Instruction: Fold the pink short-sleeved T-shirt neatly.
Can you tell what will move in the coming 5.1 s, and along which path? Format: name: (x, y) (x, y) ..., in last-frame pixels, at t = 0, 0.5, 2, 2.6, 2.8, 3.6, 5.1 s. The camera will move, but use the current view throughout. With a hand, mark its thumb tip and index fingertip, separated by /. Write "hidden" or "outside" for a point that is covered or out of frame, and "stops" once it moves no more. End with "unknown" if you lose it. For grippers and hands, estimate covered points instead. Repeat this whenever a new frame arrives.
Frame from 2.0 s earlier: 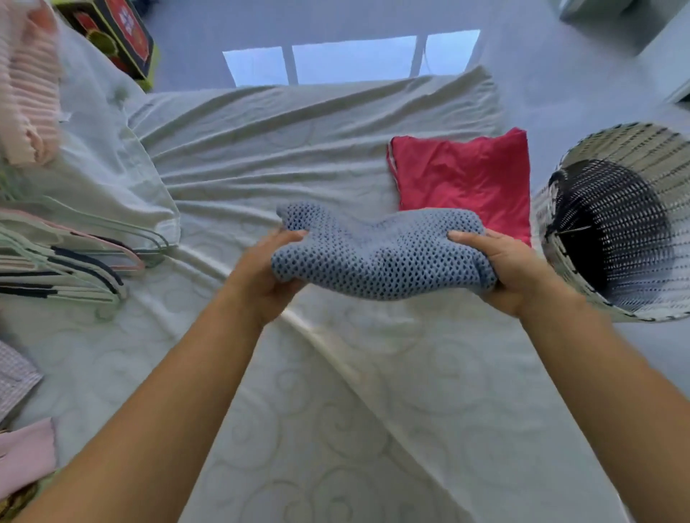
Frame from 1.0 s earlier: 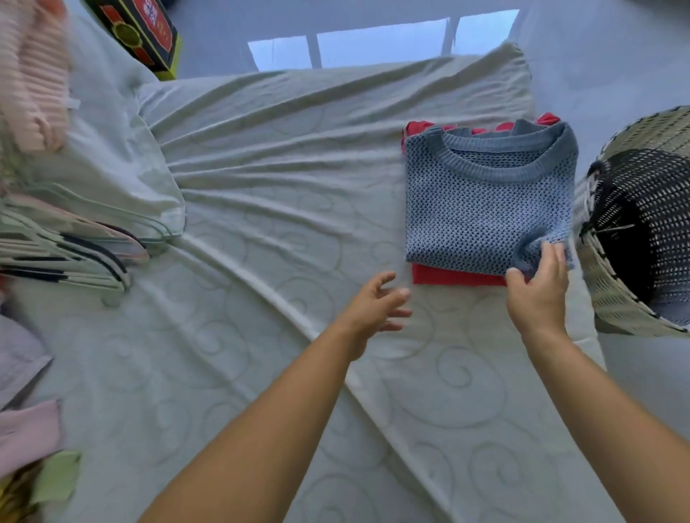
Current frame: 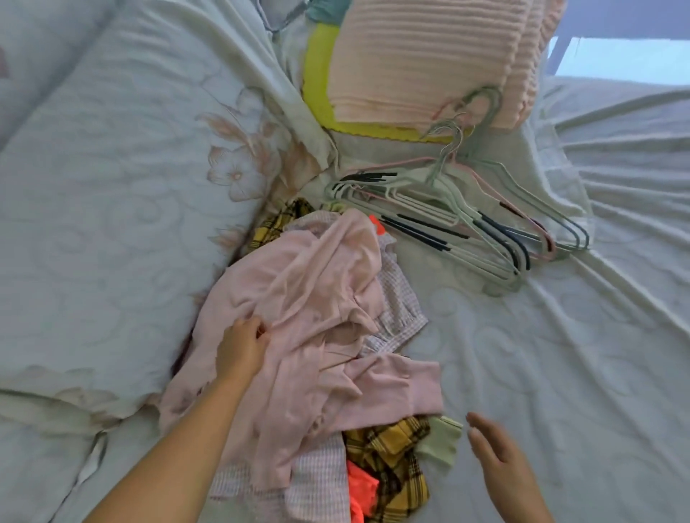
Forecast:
left hand: (270, 336)/(262, 332) (315, 321)/(314, 319) unknown

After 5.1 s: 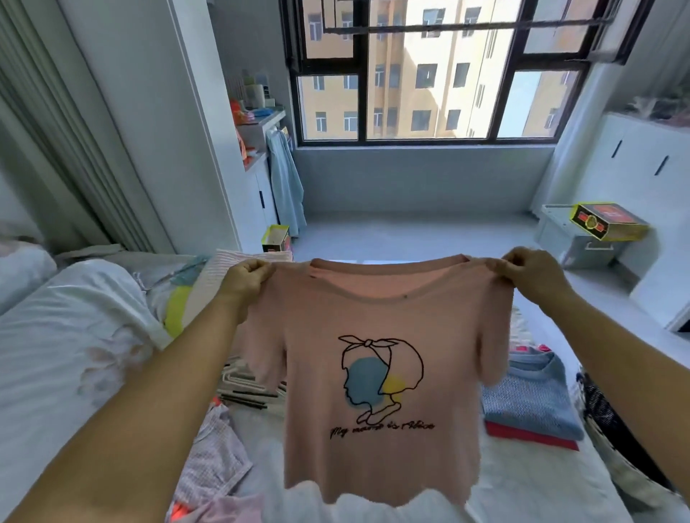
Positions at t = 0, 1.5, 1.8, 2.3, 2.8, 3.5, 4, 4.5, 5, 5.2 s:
pink short-sleeved T-shirt with girl print: (379, 377) outside outside (398, 522) (400, 519) outside outside outside (398, 520) outside
left hand: (274, 264)/(277, 269) outside (308, 516)/(296, 508) (317, 425)/(319, 429) (320, 458)/(317, 460) outside outside (339, 473)/(342, 473) (344, 447)/(349, 425) (304, 481)/(291, 473)
right hand: (486, 262)/(498, 273) outside (480, 503)/(481, 505) (451, 418)/(451, 423) (455, 432)/(460, 440) outside outside (418, 454)/(413, 437) (415, 449)/(415, 438) (442, 453)/(450, 436)

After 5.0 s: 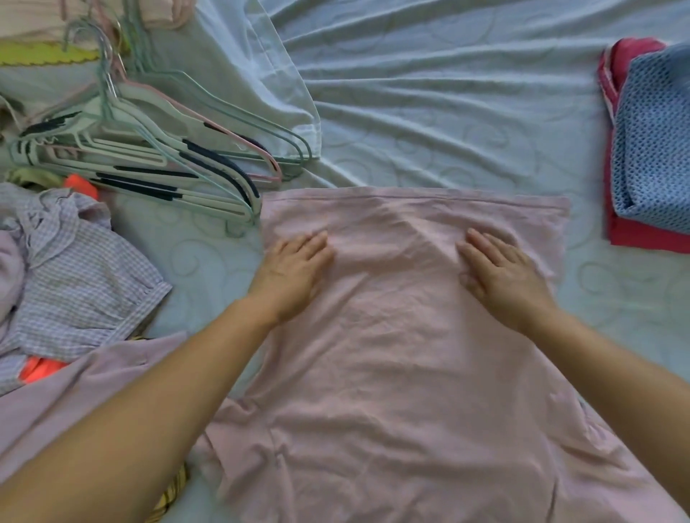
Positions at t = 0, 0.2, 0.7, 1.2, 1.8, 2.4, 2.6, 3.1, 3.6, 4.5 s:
pink short-sleeved T-shirt with girl print: (415, 361) (422, 367) (420, 373) (441, 373) (456, 372) (450, 362) (452, 365) (451, 362) (440, 374) (490, 391)
left hand: (326, 266)/(337, 229) (258, 316)/(238, 302) (225, 433)/(207, 428) (304, 319)/(296, 329) (365, 200)/(354, 196) (350, 492)/(331, 490) (342, 507)/(325, 521) (378, 521)/(398, 458) (443, 415)/(442, 392) (524, 229)/(538, 229)
right hand: (463, 272)/(461, 247) (509, 273)/(529, 243) (306, 430)/(296, 425) (393, 419)/(369, 425) (422, 470)/(424, 433) (444, 487)/(451, 498) (445, 507)/(454, 503) (435, 494)/(423, 452) (655, 465)/(662, 452) outside

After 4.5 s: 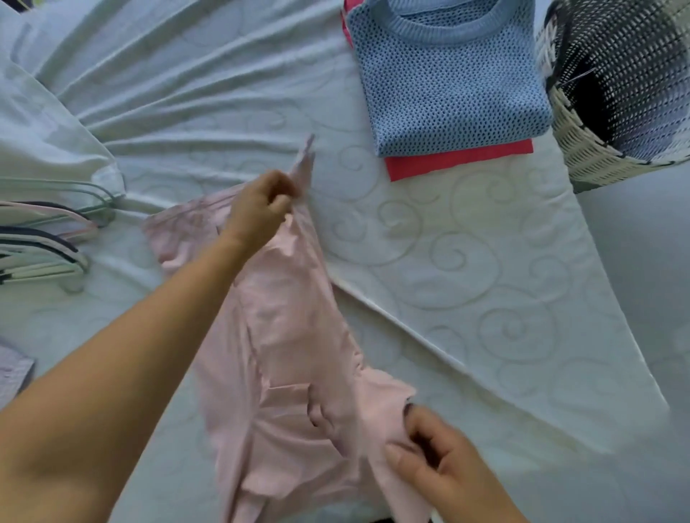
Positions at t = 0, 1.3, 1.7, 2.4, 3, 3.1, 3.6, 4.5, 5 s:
pink short-sleeved T-shirt with girl print: (296, 345) (263, 352) (262, 348) (226, 374) (226, 271) (227, 271) (241, 328) outside (462, 69)
left hand: (278, 202)/(292, 197) (249, 483)/(235, 462) (231, 484)/(220, 491) (183, 459)/(196, 447) (206, 334)/(200, 343) (208, 336)/(209, 346) (207, 387)/(202, 387) outside (404, 162)/(403, 152)
right hand: (365, 460)/(382, 448) (341, 458)/(348, 457) (358, 445)/(365, 459) (294, 434)/(300, 435) (287, 302)/(298, 304) (288, 307)/(301, 303) (293, 364)/(312, 349) outside (523, 125)/(518, 129)

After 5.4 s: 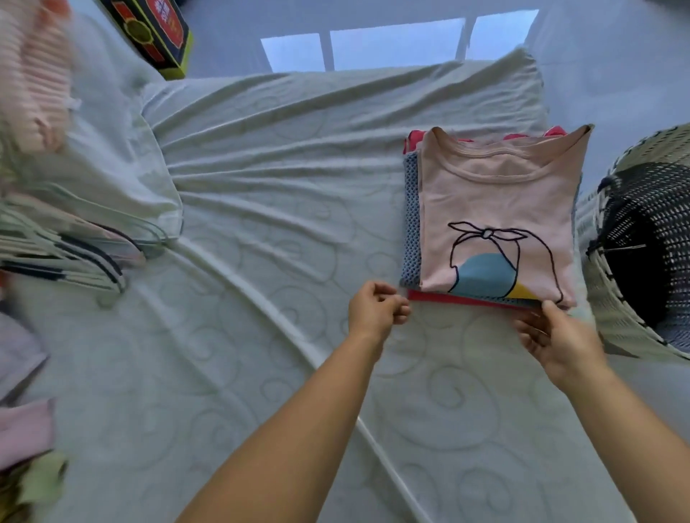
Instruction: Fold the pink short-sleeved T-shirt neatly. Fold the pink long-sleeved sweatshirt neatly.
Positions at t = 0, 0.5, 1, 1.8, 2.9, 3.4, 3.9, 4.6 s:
pink short-sleeved T-shirt with girl print: (498, 219) hidden hidden hidden (518, 206) stops
pink long-sleeved sweatshirt: (24, 431) (24, 431) outside outside hidden hidden hidden hidden
left hand: (398, 301)/(396, 292) (80, 458)/(71, 457) outside outside unknown
right hand: (546, 298)/(537, 303) (243, 424)/(228, 438) (104, 425)/(111, 433) (76, 457)/(71, 459) unknown

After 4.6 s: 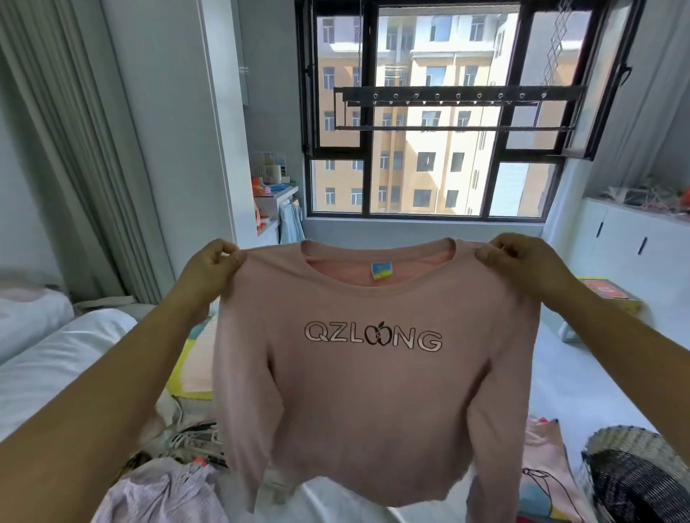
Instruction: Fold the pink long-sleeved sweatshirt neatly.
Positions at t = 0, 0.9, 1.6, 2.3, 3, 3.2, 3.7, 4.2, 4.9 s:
pink long-sleeved sweatshirt: (375, 367) (374, 413) (387, 351) outside outside outside outside outside outside
left hand: (242, 249)/(242, 256) (271, 283)/(267, 296) (301, 312)/(301, 316) outside outside outside/(346, 505) (350, 513)/(345, 482) outside outside
right hand: (476, 246)/(480, 260) (473, 277)/(480, 287) (461, 324)/(472, 331) outside outside outside/(418, 508) (411, 512)/(419, 488) outside (327, 496)/(317, 488)

